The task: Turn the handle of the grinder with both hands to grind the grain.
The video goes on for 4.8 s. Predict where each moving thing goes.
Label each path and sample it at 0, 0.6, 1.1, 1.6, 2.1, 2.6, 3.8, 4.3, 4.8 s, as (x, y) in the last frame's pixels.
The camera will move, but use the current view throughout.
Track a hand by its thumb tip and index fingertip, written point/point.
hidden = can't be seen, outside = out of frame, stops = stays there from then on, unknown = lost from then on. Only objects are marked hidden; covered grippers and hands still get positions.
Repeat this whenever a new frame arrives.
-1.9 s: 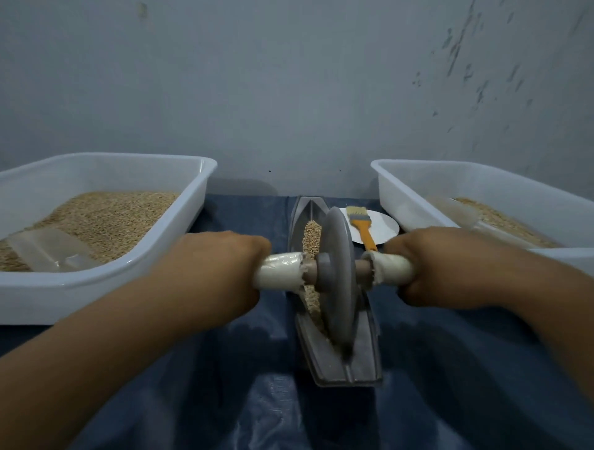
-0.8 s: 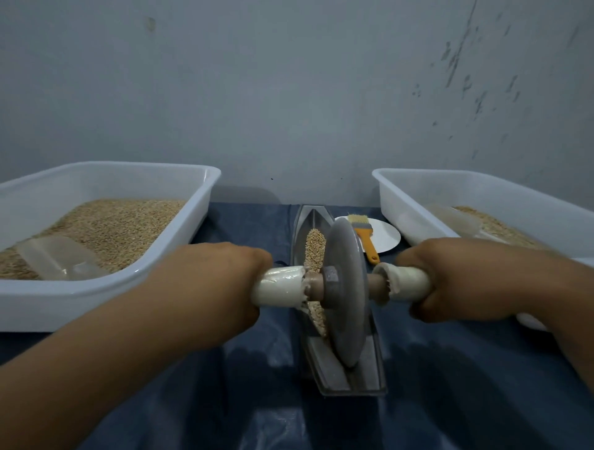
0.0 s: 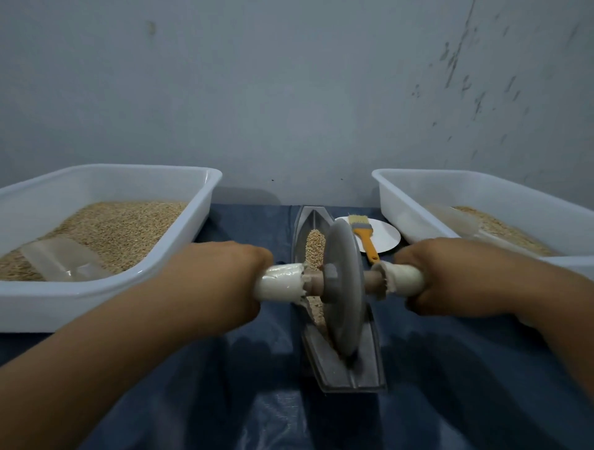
metal grinding wheel with axle handles: (343, 283) (327, 240) (342, 286) (325, 236) (332, 269) (326, 253) (340, 284) (330, 244) (337, 277)
left hand: (252, 291)/(254, 283) (264, 245)/(265, 236) (245, 296)/(250, 284) (260, 234)/(262, 226) (252, 270)/(254, 263) (257, 260)/(254, 253) (273, 306)/(267, 285) (279, 247)/(278, 238) (271, 280)/(267, 268)
right hand: (410, 305)/(405, 291) (378, 252)/(377, 240) (416, 308)/(405, 292) (377, 246)/(376, 235) (400, 280)/(398, 272) (383, 255)/(381, 246) (380, 290)/(384, 278) (365, 254)/(366, 249) (385, 291)/(389, 282)

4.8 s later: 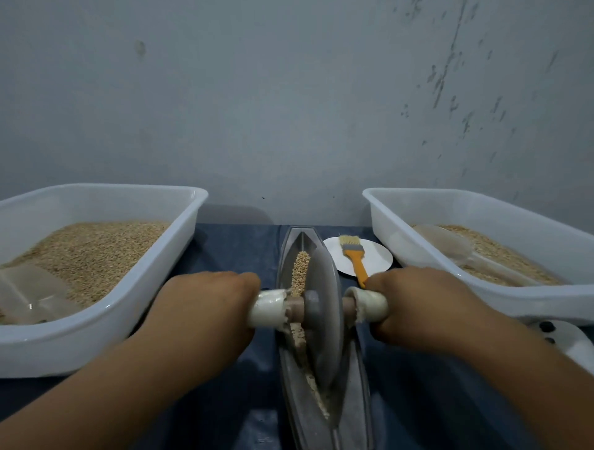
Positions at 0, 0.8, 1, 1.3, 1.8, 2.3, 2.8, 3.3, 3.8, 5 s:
metal grinding wheel with axle handles: (324, 309) (330, 327) (318, 297) (312, 260) (329, 325) (314, 262) (326, 313) (313, 268) (314, 290) (311, 278)
left hand: (252, 312)/(247, 299) (232, 351)/(234, 327) (253, 297)/(248, 288) (256, 257)/(256, 251) (236, 332)/(239, 311) (254, 261)/(254, 254) (239, 314)/(235, 306) (249, 266)/(249, 261) (241, 293)/(236, 290) (238, 282)/(240, 278)
right hand: (376, 323)/(379, 314) (404, 351)/(399, 333) (372, 305)/(372, 298) (348, 265)/(354, 254) (407, 351)/(401, 334) (356, 269)/(360, 260) (393, 329)/(397, 319) (361, 272)/(363, 264) (380, 291)/(384, 288) (371, 279)/(375, 273)

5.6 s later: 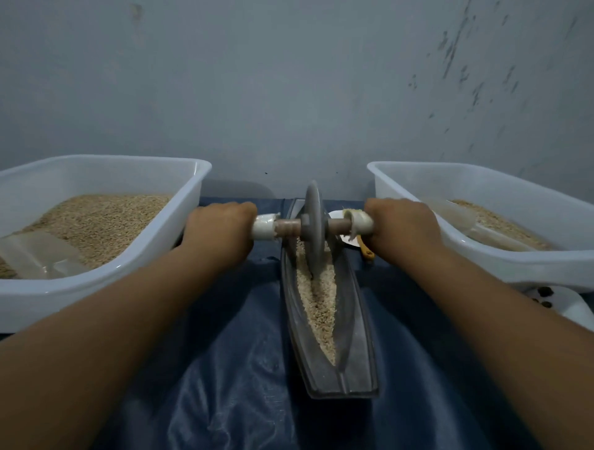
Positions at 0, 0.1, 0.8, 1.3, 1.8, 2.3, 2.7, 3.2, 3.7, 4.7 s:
metal grinding wheel with axle handles: (314, 226) (314, 219) (322, 254) (322, 253) (318, 239) (332, 266) (321, 251) (318, 245) stops
left hand: (247, 229)/(248, 223) (247, 220)/(247, 215) (238, 255)/(238, 251) (239, 255)/(237, 249) (252, 241)/(249, 233) (263, 266)/(254, 257) (250, 253)/(249, 247) (253, 250)/(251, 244) (253, 250)/(255, 242) (254, 247)/(256, 240)
right hand: (373, 233)/(374, 226) (372, 225)/(372, 221) (383, 262)/(389, 256) (382, 257)/(387, 252) (359, 245)/(370, 243) (373, 277)/(391, 274) (369, 256)/(378, 252) (369, 249)/(372, 247) (366, 256)/(375, 253) (362, 251)/(369, 246)

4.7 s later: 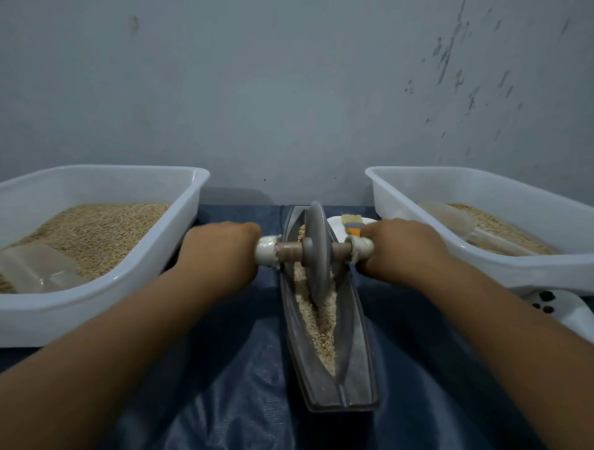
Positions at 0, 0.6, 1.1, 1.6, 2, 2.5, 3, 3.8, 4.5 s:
metal grinding wheel with axle handles: (317, 251) (325, 274) (312, 233) (323, 283) (319, 243) (321, 262) (315, 242) (327, 278) (322, 275)
left hand: (252, 255)/(253, 248) (251, 273)/(248, 267) (254, 238)/(256, 233) (241, 289)/(238, 280) (255, 246)/(258, 240) (251, 261)/(252, 256) (252, 244)/(254, 238) (240, 274)/(241, 270) (240, 281)/(239, 273)
right hand: (361, 257)/(368, 252) (377, 285)/(389, 281) (354, 239)/(364, 235) (382, 287)/(398, 282) (360, 252)/(369, 249) (371, 270)/(382, 269) (361, 250)/(370, 245) (379, 287)/(395, 284) (382, 284)/(397, 279)

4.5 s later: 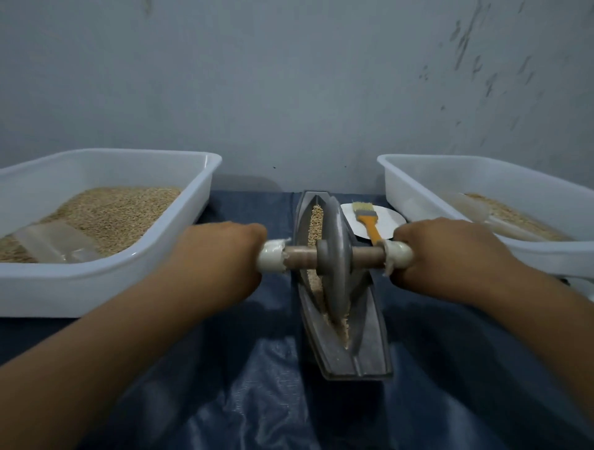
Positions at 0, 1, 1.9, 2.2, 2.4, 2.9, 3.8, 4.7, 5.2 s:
metal grinding wheel with axle handles: (335, 257) (333, 257) (326, 237) (347, 270) (329, 238) (325, 226) (323, 213) (328, 208) (353, 271)
left hand: (254, 261)/(254, 253) (251, 259)/(249, 253) (260, 239)/(260, 232) (236, 276)/(238, 265) (255, 238)/(257, 233) (254, 226)/(257, 221) (253, 213)/(259, 210) (268, 210)/(277, 203) (247, 282)/(255, 265)
right hand: (394, 267)/(410, 262) (398, 260)/(410, 256) (381, 240)/(394, 238) (411, 285)/(434, 280) (385, 244)/(397, 240) (379, 237)/(388, 226) (375, 218)/(386, 215) (364, 216)/(374, 214) (403, 291)/(425, 286)

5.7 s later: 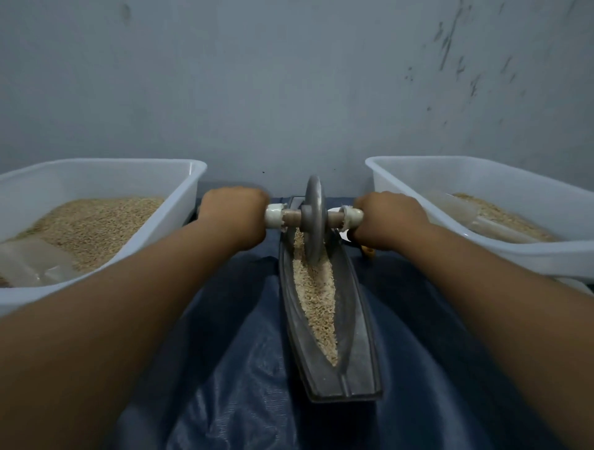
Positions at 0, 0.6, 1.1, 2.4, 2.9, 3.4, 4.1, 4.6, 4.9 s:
metal grinding wheel with axle handles: (314, 218) (320, 252) (318, 230) (329, 277) (310, 215) (328, 274) (319, 244) (317, 239) (310, 220)
left hand: (256, 224)/(261, 216) (253, 254)/(251, 252) (257, 232)/(262, 225) (249, 283)/(242, 278) (257, 220)/(262, 214) (252, 282)/(246, 275) (261, 247)/(264, 239) (259, 244)/(261, 237) (258, 225)/(261, 218)
right hand: (355, 230)/(363, 225) (365, 260)/(377, 255) (358, 243)/(364, 236) (385, 289)/(398, 281) (347, 218)/(357, 216) (385, 287)/(392, 280) (367, 257)/(370, 250) (363, 249)/(364, 242) (354, 224)/(358, 220)

